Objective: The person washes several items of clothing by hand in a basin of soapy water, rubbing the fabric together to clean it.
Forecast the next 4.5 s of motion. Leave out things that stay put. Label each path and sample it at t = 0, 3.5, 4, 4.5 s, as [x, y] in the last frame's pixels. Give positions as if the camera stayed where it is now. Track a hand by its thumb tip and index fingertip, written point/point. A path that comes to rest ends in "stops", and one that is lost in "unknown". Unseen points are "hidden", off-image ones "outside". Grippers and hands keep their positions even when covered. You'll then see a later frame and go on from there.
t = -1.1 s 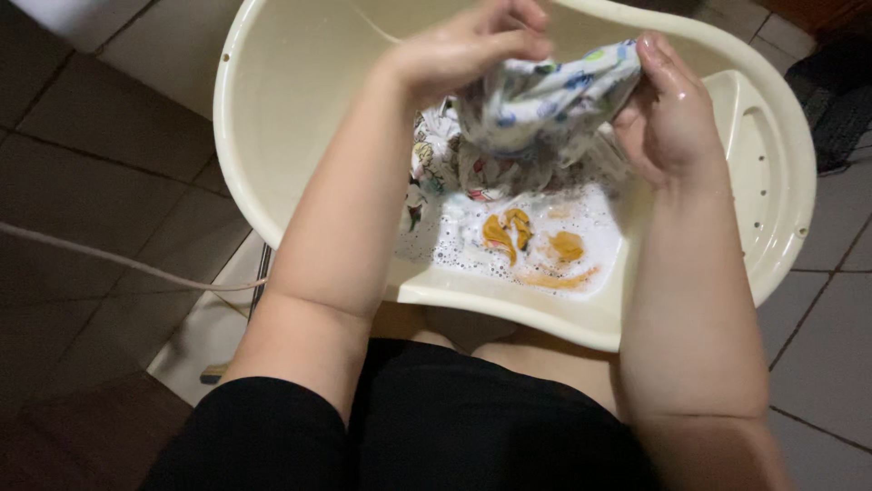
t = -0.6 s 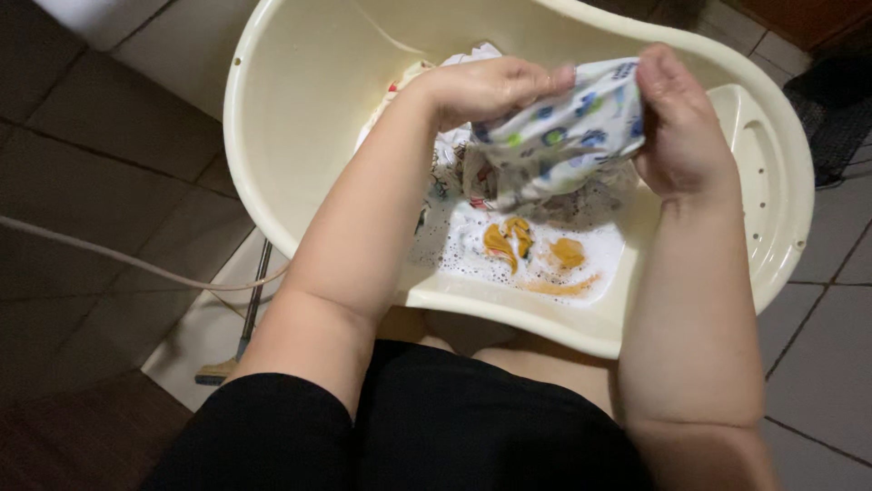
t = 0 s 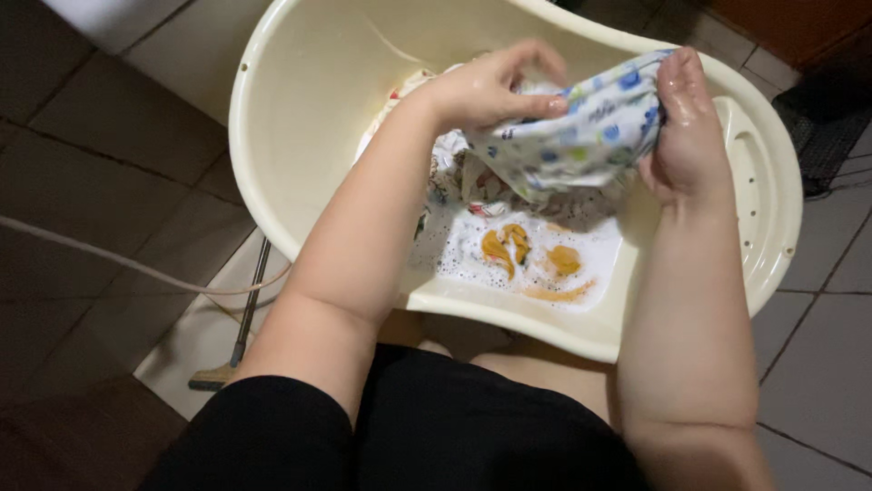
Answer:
white garment with blue and green print: [579, 132] [556, 141] [606, 87] [608, 80]
left hand: [543, 70]/[537, 47] [599, 79]/[595, 78] [627, 84]/[606, 55] [601, 59]/[602, 22]
right hand: [674, 52]/[655, 49] [586, 83]/[555, 82] [610, 65]/[580, 75] [608, 64]/[599, 59]

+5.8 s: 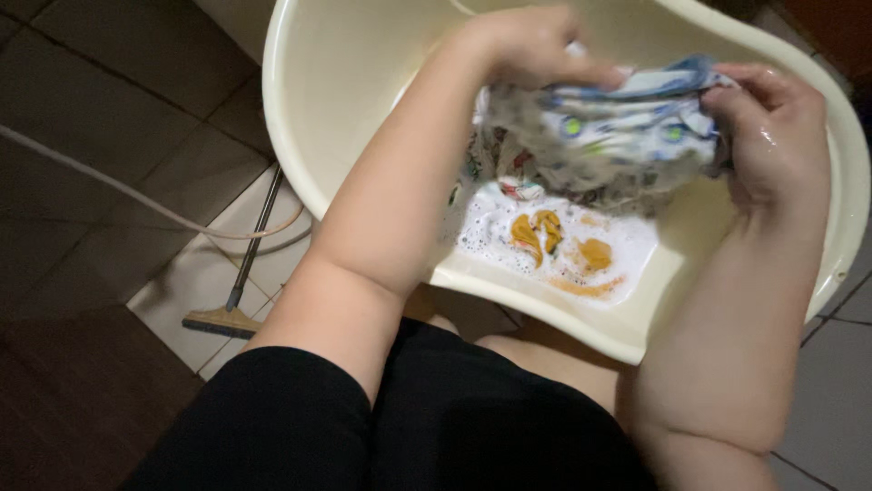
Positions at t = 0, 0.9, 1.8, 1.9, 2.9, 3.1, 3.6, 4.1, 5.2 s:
white garment with blue and green print: [627, 125] [607, 144] [668, 56] [687, 72] [730, 160] [695, 158] [659, 214] stops
cartoon animal print garment: [518, 170] [518, 170] [518, 170] [518, 170] [518, 170] [518, 170] [604, 160] [808, 106] [691, 200]
left hand: [618, 49]/[594, 53] [593, 105]/[595, 100] [604, 15]/[590, 20] [582, 64]/[568, 48] [649, 160]/[671, 93] [563, 63]/[565, 52] [579, 142]/[592, 108] unknown
right hand: [700, 96]/[699, 67] [617, 141]/[633, 126] [642, 99]/[634, 52] [693, 80]/[668, 42] [760, 46]/[723, 92] [690, 102]/[687, 87] [629, 106]/[621, 86] [685, 63]/[666, 62] [653, 63]/[623, 69]

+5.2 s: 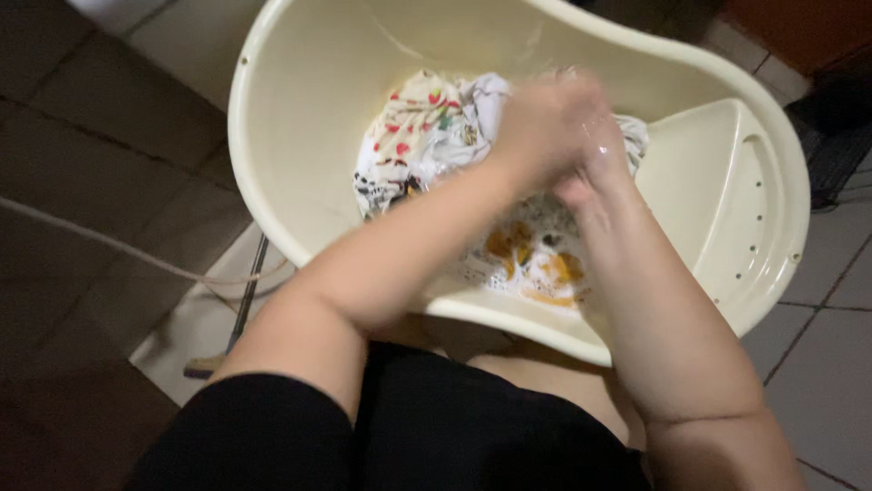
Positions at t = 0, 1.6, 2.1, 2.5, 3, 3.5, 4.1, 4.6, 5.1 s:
cartoon animal print garment: [552, 198] [499, 86] [580, 164] [560, 180] [600, 105] [532, 133] [505, 89] [553, 174] [544, 156]
right hand: [591, 83]/[566, 92] [584, 111]/[563, 90] [611, 78]/[571, 78] [597, 84]/[563, 98] [618, 78]/[589, 89] [589, 82]/[561, 64] [609, 128]/[589, 120] [597, 80]/[572, 89] [581, 85]/[554, 93]

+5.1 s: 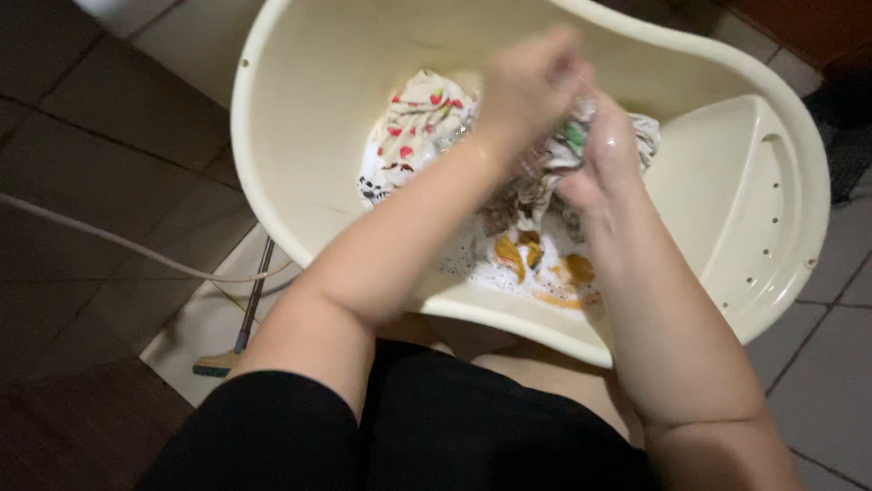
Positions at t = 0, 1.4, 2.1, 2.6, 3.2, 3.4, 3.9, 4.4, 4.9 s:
cartoon animal print garment: [552, 157] [571, 152] [515, 105] [601, 94] [517, 99] [584, 115] [635, 92] [646, 115] [602, 100]
left hand: [588, 79]/[583, 66] [616, 96]/[611, 95] [555, 7]/[562, 24] [559, 21]/[563, 19] [508, 2]/[521, 26] [570, 20]/[603, 50] [518, 99]/[519, 63] [573, 173]/[586, 141] [622, 131]/[644, 28]
right hand: [589, 80]/[561, 89] [606, 80]/[577, 97] [521, 170]/[551, 85] [631, 66]/[610, 32] [576, 196]/[588, 186] [538, 171]/[542, 133] [723, 69]/[694, 34] [767, 48]/[746, 34] [530, 169]/[531, 101]

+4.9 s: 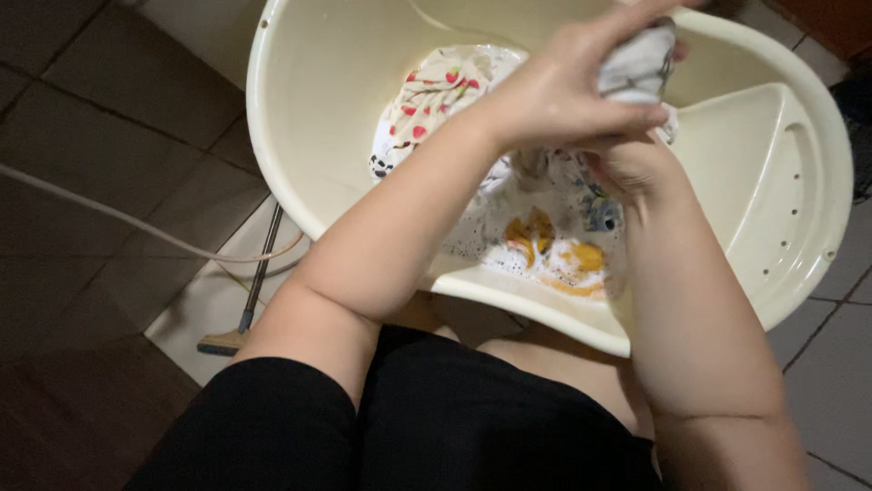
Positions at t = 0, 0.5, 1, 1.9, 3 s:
cartoon animal print garment: [629, 82] [613, 83] [554, 98] [650, 71] [660, 153]
plain white garment: [491, 158] [491, 158] [491, 158] [491, 158] [578, 113]
left hand: [647, 115]/[677, 7] [676, 84]/[714, 7] outside/[583, 16] outside/[528, 14] [535, 34]/[540, 34]
right hand: [548, 154]/[552, 85] [545, 126]/[548, 97] [530, 116]/[561, 71] [639, 129]/[697, 51] [630, 57]/[624, 48]

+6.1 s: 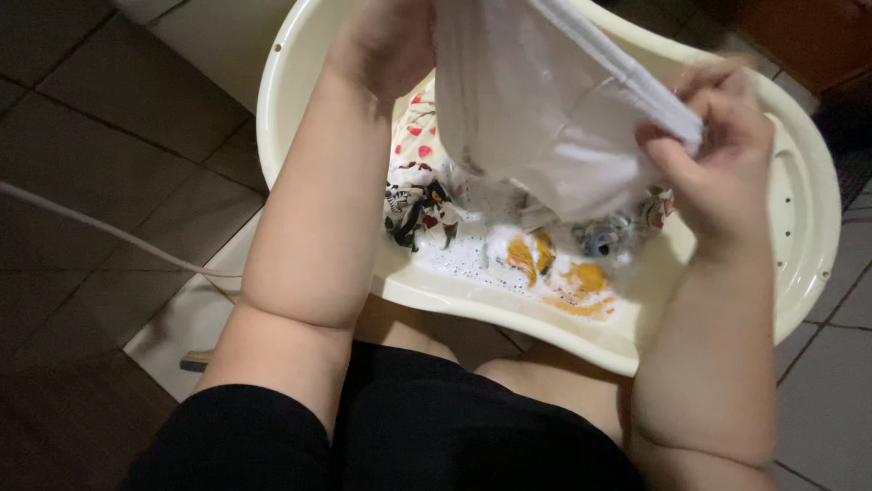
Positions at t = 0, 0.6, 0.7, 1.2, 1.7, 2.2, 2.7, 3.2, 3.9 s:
plain white garment: [552, 109] [476, 146] [470, 145] [575, 118] [557, 140] [585, 122] [632, 73] [608, 133] [626, 122]
left hand: outside [536, 160]/[543, 145] [532, 156]/[536, 135] [595, 4]/outside [644, 198]/[630, 196] [618, 45]/[634, 34] [567, 6]/outside [626, 137]/[626, 118] [613, 58]/[622, 75]
right hand: [653, 129]/[676, 153] [537, 167]/[551, 164] [535, 159]/[545, 147] [651, 57]/[620, 36] [639, 80]/[601, 68] [558, 112]/[553, 99] [763, 58]/[713, 23] [626, 81]/[606, 85] [699, 60]/[639, 58]

